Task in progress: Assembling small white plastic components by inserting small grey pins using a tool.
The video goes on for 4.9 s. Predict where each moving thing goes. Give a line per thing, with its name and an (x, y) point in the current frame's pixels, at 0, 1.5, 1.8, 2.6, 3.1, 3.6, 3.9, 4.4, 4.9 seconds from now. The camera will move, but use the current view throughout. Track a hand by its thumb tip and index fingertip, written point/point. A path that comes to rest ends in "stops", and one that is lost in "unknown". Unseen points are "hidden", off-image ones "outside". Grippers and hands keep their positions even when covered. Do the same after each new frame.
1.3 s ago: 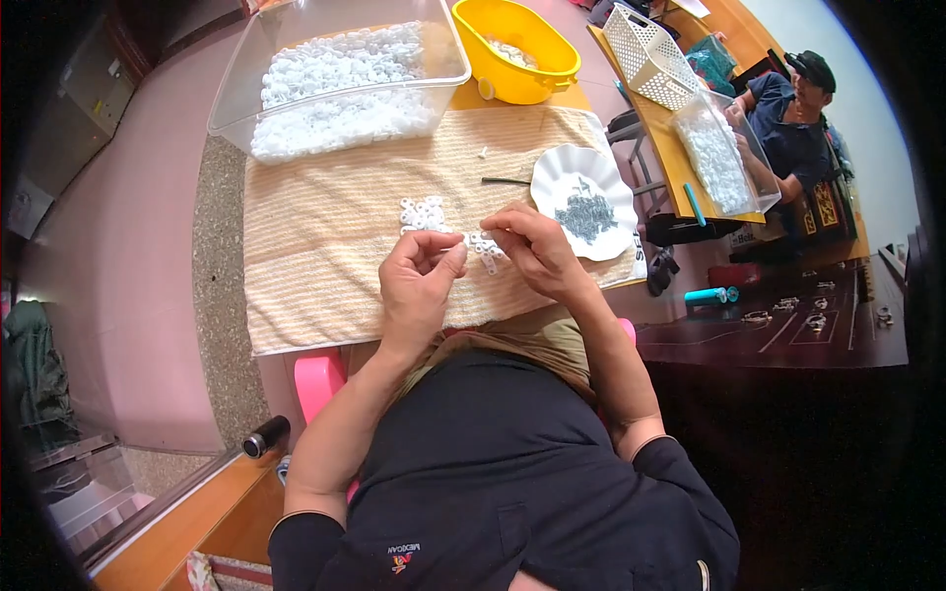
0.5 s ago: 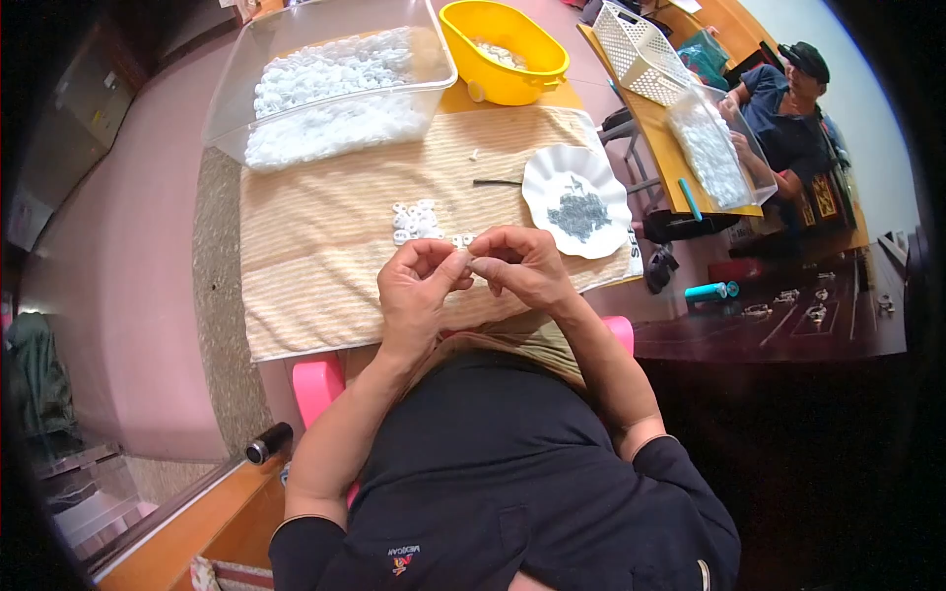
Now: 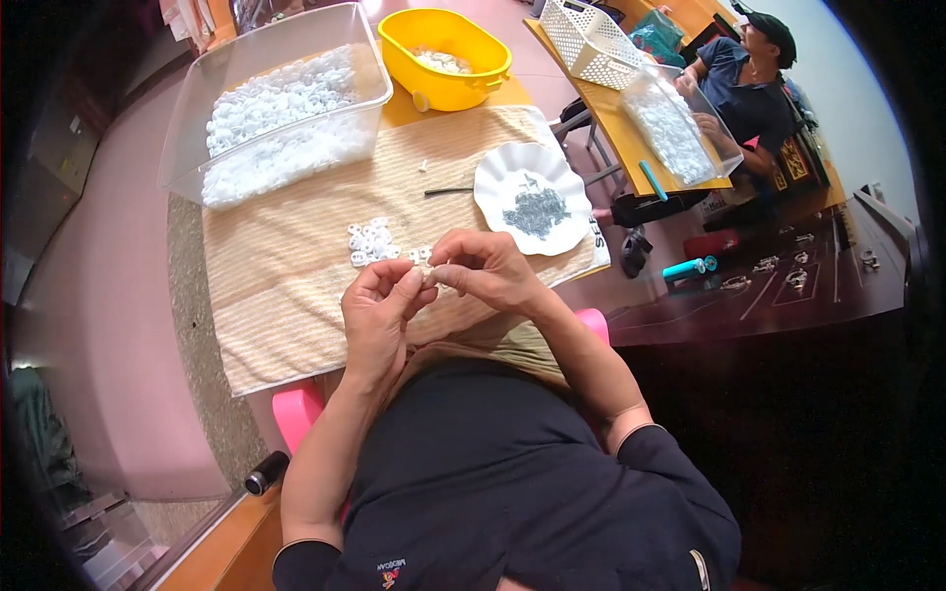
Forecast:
small grey metal pin: hidden hidden (526, 188) (442, 267) stops
left hand: (414, 272)/(412, 264) (418, 273)/(418, 269) (421, 275)/(420, 271) (428, 278)/(428, 267) (429, 280)/(430, 267) (431, 283)/(431, 269) stops
right hand: (440, 272)/(437, 265) (540, 175)/(532, 171) (533, 188)/(531, 184) (447, 268)/(445, 269) (448, 271)/(445, 272) (447, 274)/(445, 274) (447, 274)/(445, 277) stops

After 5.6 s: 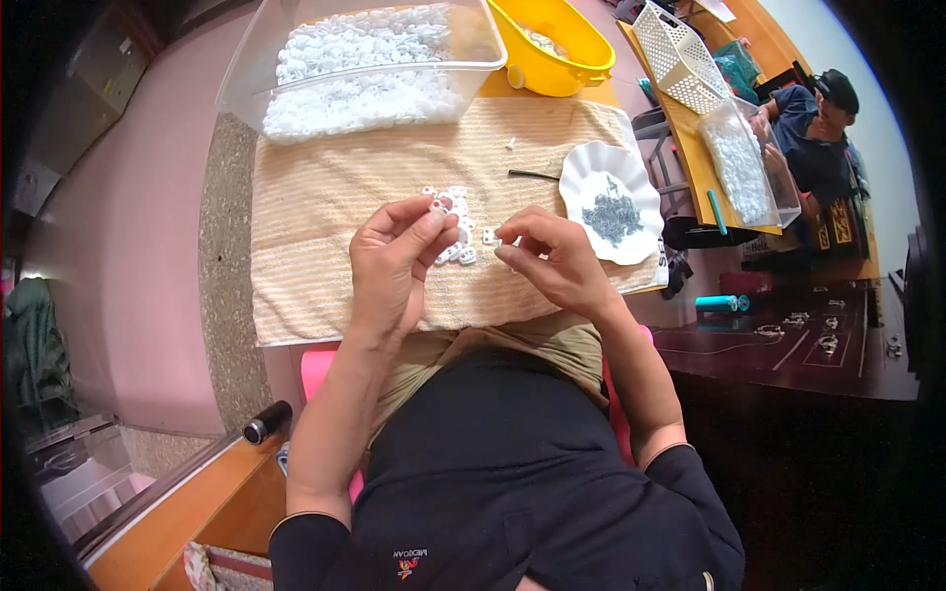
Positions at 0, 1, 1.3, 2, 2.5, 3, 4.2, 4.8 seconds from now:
small white plastic insert: (439, 208) (426, 203) (428, 205) (449, 215) (467, 229) (475, 238) (479, 242) hidden
white oval plastic housing: hidden hidden hidden (496, 237) (493, 237) (493, 245) (491, 255) (491, 257)
left hand: (434, 216)/(432, 201) (420, 212)/(416, 198) (422, 214)/(419, 200) (442, 226)/(439, 209) (467, 238)/(464, 223) (480, 253)/(470, 229) stops
right hand: (505, 253)/(506, 239) (476, 268)/(484, 255) (482, 259)/(474, 234) (492, 253)/(489, 226) (495, 253)/(489, 222) (495, 261)/(487, 231) (497, 267)/(485, 246) (486, 270)/(486, 242)

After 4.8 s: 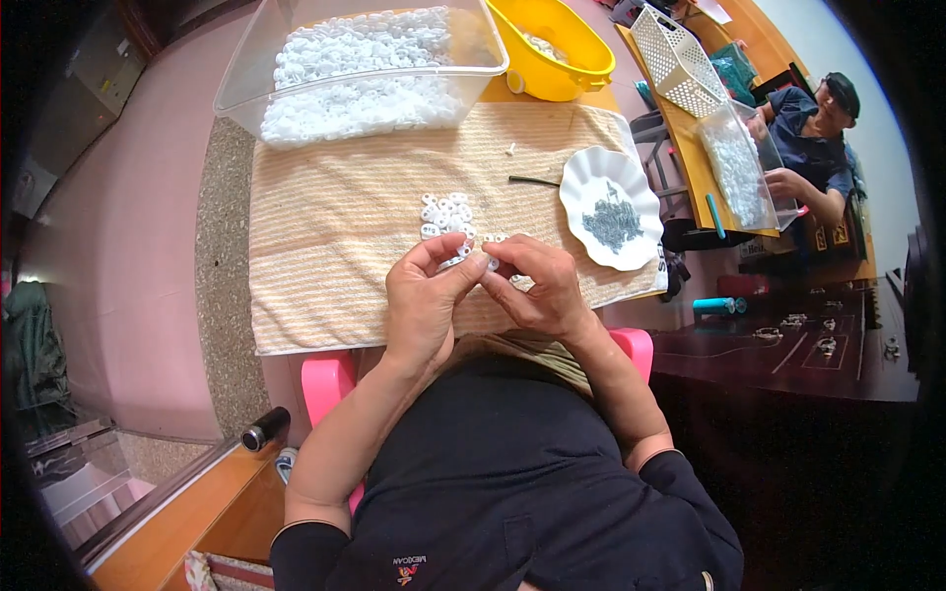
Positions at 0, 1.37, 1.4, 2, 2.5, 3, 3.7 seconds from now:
left hand: (478, 259)/(464, 238) (390, 210)/(389, 206) (390, 210)/(389, 205) (392, 212)/(389, 205) (383, 210)/(379, 202) (376, 208)/(373, 205) (371, 209)/(369, 207)
right hand: (488, 277)/(488, 250) (479, 269)/(467, 256) (479, 268)/(466, 255) (474, 277)/(465, 267) (459, 283)/(451, 271) (449, 283)/(439, 273) (432, 262)/(424, 253)

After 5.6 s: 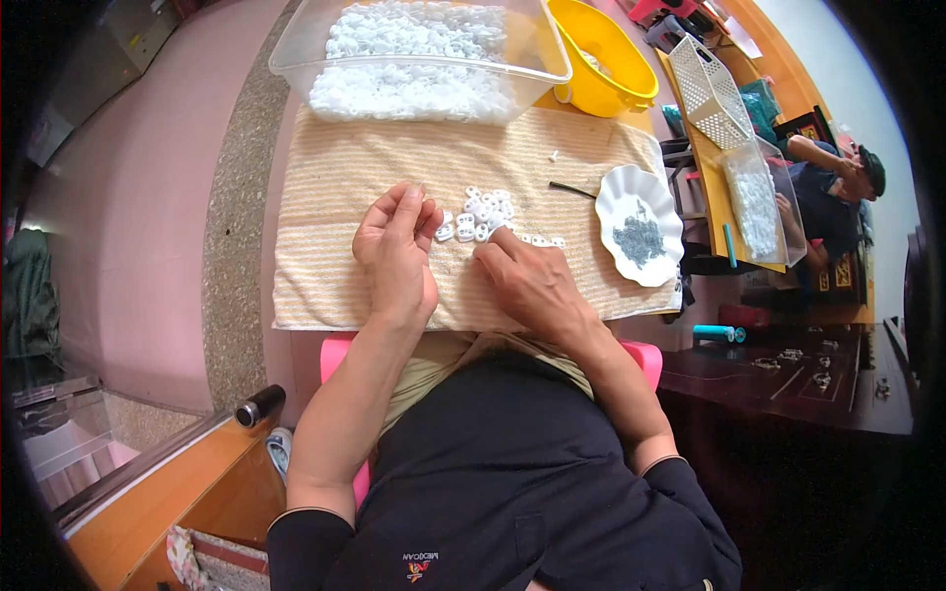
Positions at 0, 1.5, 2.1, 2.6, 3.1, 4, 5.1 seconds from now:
left hand: (412, 191)/(409, 189) (461, 203)/(459, 196) (465, 207)/(463, 198) unknown
right hand: (490, 269)/(491, 262) (500, 221)/(499, 209) (510, 213)/(509, 197) (519, 220)/(512, 200) (523, 229)/(516, 204) (523, 229)/(514, 207) (473, 208)/(464, 195)

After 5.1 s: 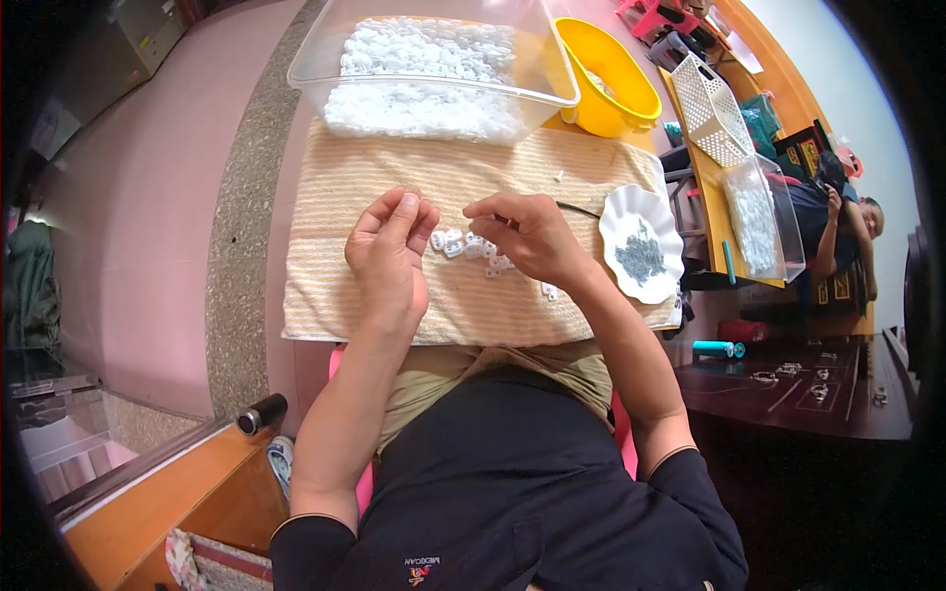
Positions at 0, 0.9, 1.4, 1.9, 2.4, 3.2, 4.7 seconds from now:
left hand: (408, 199)/(401, 192) (406, 200)/(398, 193) (406, 199)/(397, 195) (417, 201)/(408, 197) (440, 212)/(434, 206) (457, 219)/(453, 213) (462, 224)/(460, 215)
right hand: (480, 226)/(472, 213) (478, 256)/(484, 245) (461, 247)/(463, 236) (537, 224)/(542, 214) (531, 255)/(529, 239) (534, 263)/(535, 252) (526, 233)/(524, 224)

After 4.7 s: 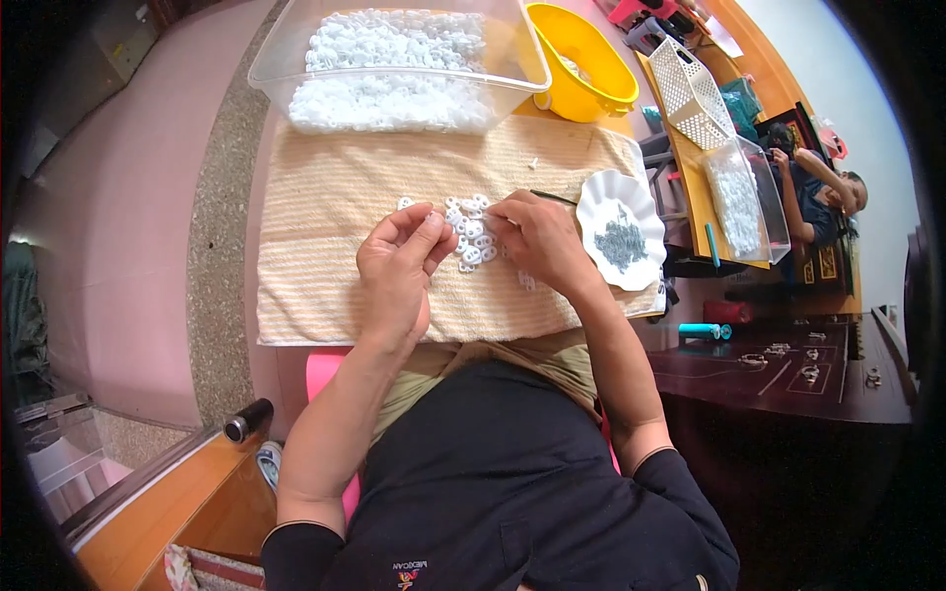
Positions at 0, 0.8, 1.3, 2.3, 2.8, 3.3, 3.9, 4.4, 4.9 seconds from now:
small white plastic insert: hidden (449, 219) (467, 233) (479, 246) (486, 249) (490, 253) stops
white oval plastic housing: hidden (498, 224) (486, 240) (498, 242) (501, 246) (504, 247) stops
left hand: (433, 218)/(430, 209) (443, 225)/(440, 216) (461, 239)/(460, 229) (473, 250)/(473, 238) (479, 255)/(481, 245) (482, 259)/(483, 247) stops
right hand: (500, 223)/(499, 215) (506, 238)/(505, 227) (495, 246)/(487, 225) (502, 258)/(491, 229) (505, 260)/(492, 231) (509, 263)/(495, 231) stops

